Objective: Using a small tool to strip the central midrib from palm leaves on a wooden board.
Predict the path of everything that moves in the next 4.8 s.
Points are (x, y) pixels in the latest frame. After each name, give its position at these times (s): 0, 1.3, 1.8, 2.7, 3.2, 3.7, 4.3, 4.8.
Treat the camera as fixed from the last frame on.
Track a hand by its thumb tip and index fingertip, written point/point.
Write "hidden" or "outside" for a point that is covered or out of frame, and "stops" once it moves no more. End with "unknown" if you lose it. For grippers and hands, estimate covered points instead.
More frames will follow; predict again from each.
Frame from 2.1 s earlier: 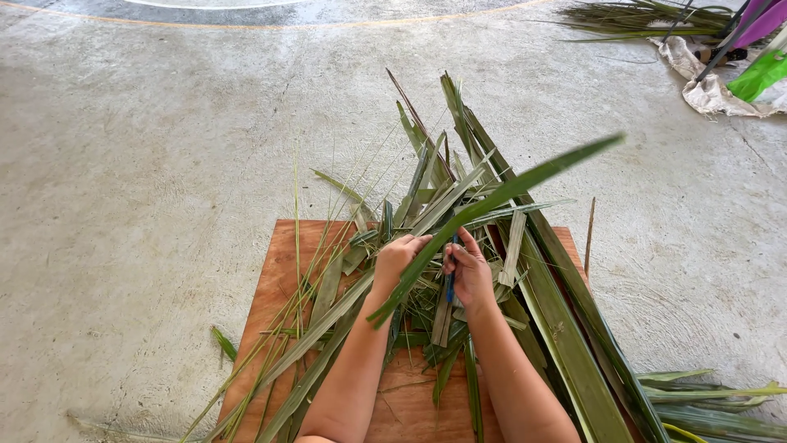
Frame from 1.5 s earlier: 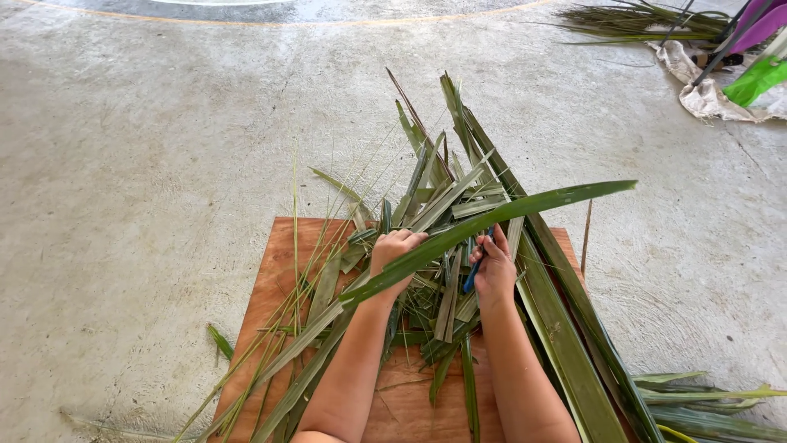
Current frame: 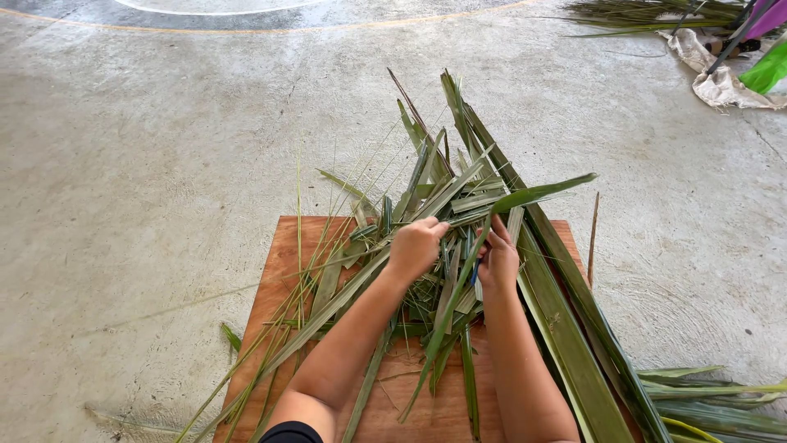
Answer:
small blue knife: (480, 258) (507, 247) (528, 247) (523, 254) (520, 248) (517, 244) stops
palm leaf with long thin midrib: (445, 224) (342, 162) (339, 164) (396, 233) (420, 236) (404, 232) (402, 242) (383, 234)
long folded green leaf strip: (462, 283) (478, 276) (473, 279) (427, 281) (418, 280) (389, 289) (365, 301) (388, 292)
left hand: (435, 231)/(445, 225) (346, 164)/(349, 166) (338, 162)/(343, 161) (406, 235)/(408, 231) (421, 237)/(421, 234) (407, 235)/(406, 233) (406, 240)/(403, 237) (386, 235)/(383, 235)
right hand: (490, 229)/(493, 212) (502, 227)/(506, 228) (524, 225)/(530, 222) (542, 221)/(537, 224) (524, 220)/(539, 211) (518, 221)/(518, 213) (509, 230)/(509, 229) (508, 234)/(509, 229)

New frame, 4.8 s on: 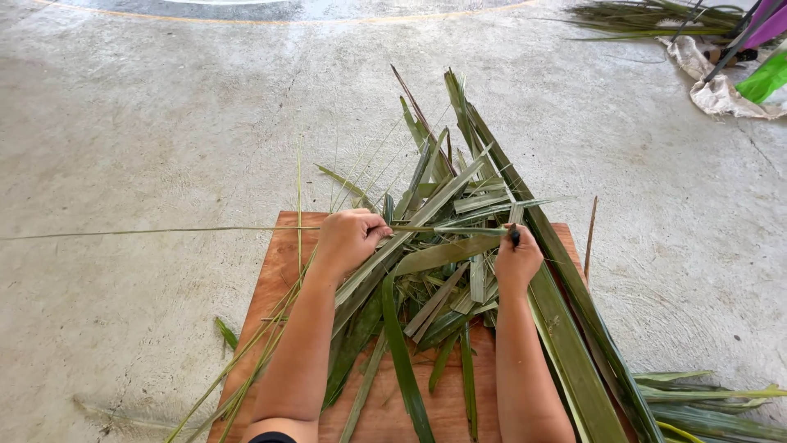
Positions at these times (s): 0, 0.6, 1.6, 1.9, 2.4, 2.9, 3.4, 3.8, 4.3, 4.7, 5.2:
small blue knife: (514, 237) (541, 237) (511, 217) (471, 224) (472, 218) (468, 221) (426, 235) (425, 237) (431, 236) (463, 229) (479, 228)
palm leaf with long thin midrib: (384, 228) (371, 218) (381, 218) (411, 227) (411, 222) (407, 219) (410, 223) (411, 223) (413, 227) (411, 231) (411, 234)
long folded green leaf strip: (389, 285) (393, 277) (427, 274) stops
left hand: (388, 229)/(384, 228) (375, 220)/(372, 221) (382, 223)/(389, 214) (411, 231)/(417, 221) (411, 224)/(414, 217) (405, 222)/(410, 215) (408, 225)/(411, 219) (409, 226)/(411, 220) (418, 232)/(420, 224) (425, 233)/(426, 227) (421, 234)/(423, 230)
right hand: (508, 231)/(509, 226) (528, 219)/(527, 220) (503, 221)/(506, 206) (469, 228)/(475, 213) (470, 224)/(472, 208) (474, 222)/(464, 210) (429, 243)/(428, 227) (425, 244)/(425, 223) (432, 242)/(434, 226) (462, 230)/(460, 223) (478, 228)/(475, 224)

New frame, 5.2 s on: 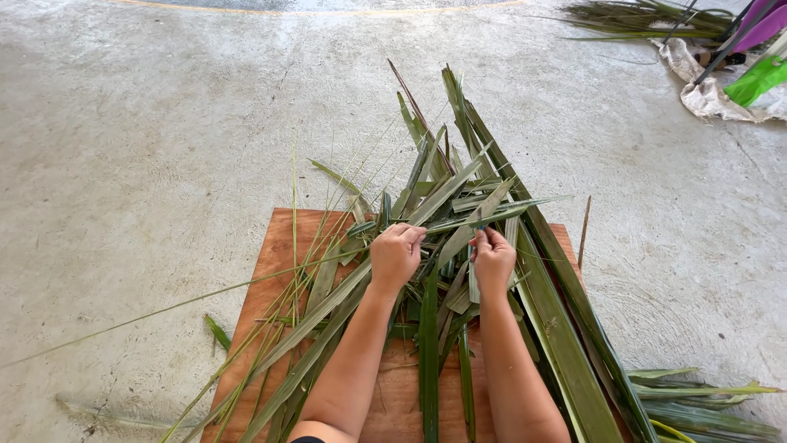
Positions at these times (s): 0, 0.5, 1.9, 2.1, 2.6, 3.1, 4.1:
small blue knife: (480, 230) (494, 231) (507, 225) (529, 235) (451, 227) (513, 219) (482, 222)
palm leaf with long thin midrib: (412, 235) (413, 238) (399, 226) (390, 215) (423, 213) (415, 235) (421, 232)
left hand: (422, 235)/(424, 232) (419, 237)/(420, 237) (402, 226)/(405, 223) (389, 217)/(391, 211) (428, 206)/(429, 212) (421, 233)/(421, 240) (426, 236)/(429, 229)
right hand: (478, 230)/(475, 226) (494, 230)/(489, 228) (500, 228)/(495, 224) (532, 226)/(525, 224) (451, 229)/(444, 223) (508, 223)/(500, 220) (480, 225)/(474, 223)

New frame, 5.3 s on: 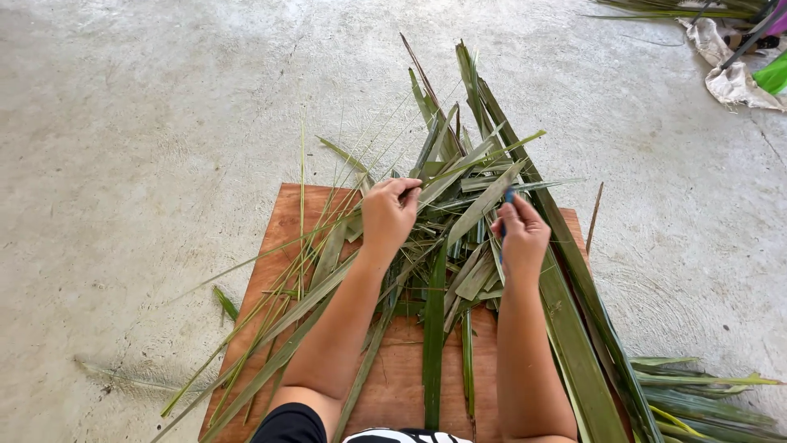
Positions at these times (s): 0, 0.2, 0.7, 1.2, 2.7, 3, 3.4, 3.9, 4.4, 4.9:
small blue knife: (508, 201) (471, 203) (464, 204) (518, 183) (462, 200) (538, 165) (487, 212) (518, 201) (473, 197) (531, 192)
palm leaf with long thin midrib: (416, 187) (430, 187) (437, 192) (411, 209) (419, 200) (410, 193) (451, 197) (431, 195) (441, 197) (421, 200)
left hand: (416, 189)/(418, 183) (428, 187)/(430, 184) (441, 194)/(443, 192) (417, 209)/(418, 207) (422, 201)/(423, 200) (411, 192)/(413, 189) (454, 198)/(457, 193) (435, 200)/(439, 201) (444, 195)/(443, 195) (422, 201)/(423, 200)
right hand: (508, 206)/(507, 195) (475, 210)/(473, 204) (466, 213)/(465, 206) (518, 190)/(516, 186) (466, 212)/(465, 203) (535, 173)/(532, 168) (492, 201)/(491, 194) (523, 194)/(524, 186) (474, 207)/(475, 196) (532, 199)/(532, 190)

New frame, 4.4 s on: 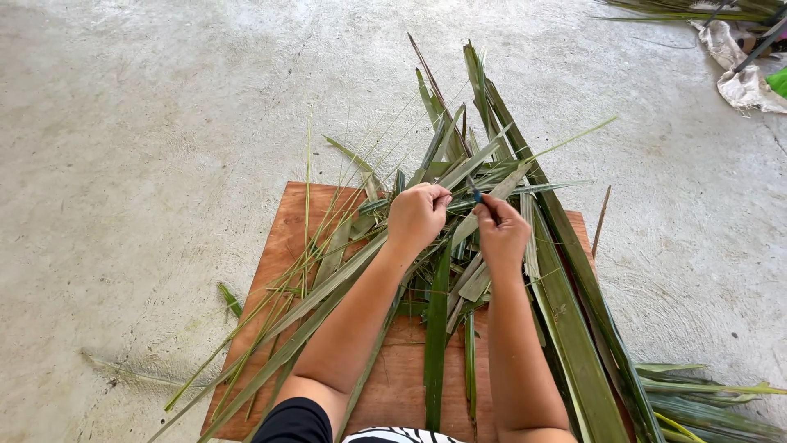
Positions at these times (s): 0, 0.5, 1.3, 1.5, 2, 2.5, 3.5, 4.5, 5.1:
small blue knife: (477, 197) (537, 192) (494, 196) (517, 194) (452, 206) (536, 191) (455, 200) (503, 192) (551, 191)
palm leaf with long thin midrib: (445, 197) (425, 200) (441, 206) (438, 211) (437, 197) (422, 203) (440, 192) (442, 205) (426, 205)
left hand: (448, 195)/(448, 195) (426, 200)/(427, 200) (444, 206)/(444, 205) (439, 214)/(439, 210) (436, 199)/(436, 197) (422, 203)/(422, 202) (438, 198)/(438, 193) (440, 205)/(440, 203) (427, 209)/(427, 210)
right hand: (479, 207)/(479, 196) (538, 200)/(538, 190) (494, 203)/(496, 193) (519, 200)/(519, 192) (460, 215)/(459, 204) (537, 197)/(537, 189) (460, 211)/(461, 200) (505, 200)/(506, 189) (543, 199)/(544, 191)

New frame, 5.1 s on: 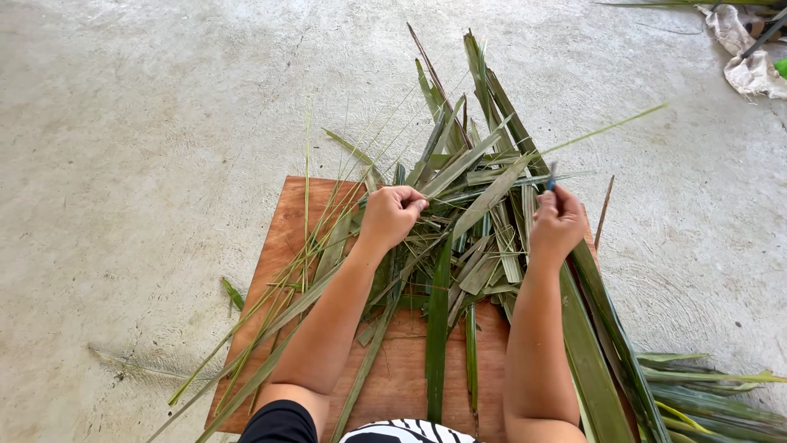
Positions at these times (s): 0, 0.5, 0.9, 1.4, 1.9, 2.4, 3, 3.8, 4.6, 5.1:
small blue knife: (551, 185) (521, 202) (465, 191) (488, 187) (467, 191) (524, 184) (507, 192) (450, 196) (451, 192) (540, 184)
palm leaf with long thin midrib: (424, 201) (439, 206) (436, 189) (436, 197) (437, 196) (426, 203) (433, 190) (442, 185) (445, 186) (437, 188)
left hand: (426, 204)/(426, 205) (434, 210)/(439, 208) (432, 191)/(433, 188) (433, 200)/(434, 197) (434, 199)/(435, 197) (425, 206)/(426, 204) (429, 191)/(429, 192) (441, 188)/(440, 184) (443, 190)/(443, 186) (433, 188)/(434, 187)
right hand: (543, 193)/(544, 185) (528, 189)/(527, 178) (471, 201)/(470, 190) (488, 193)/(490, 184) (472, 203)/(471, 193) (524, 192)/(525, 182) (511, 189)/(510, 180) (456, 202)/(451, 195) (458, 202)/(457, 193) (539, 190)/(537, 183)

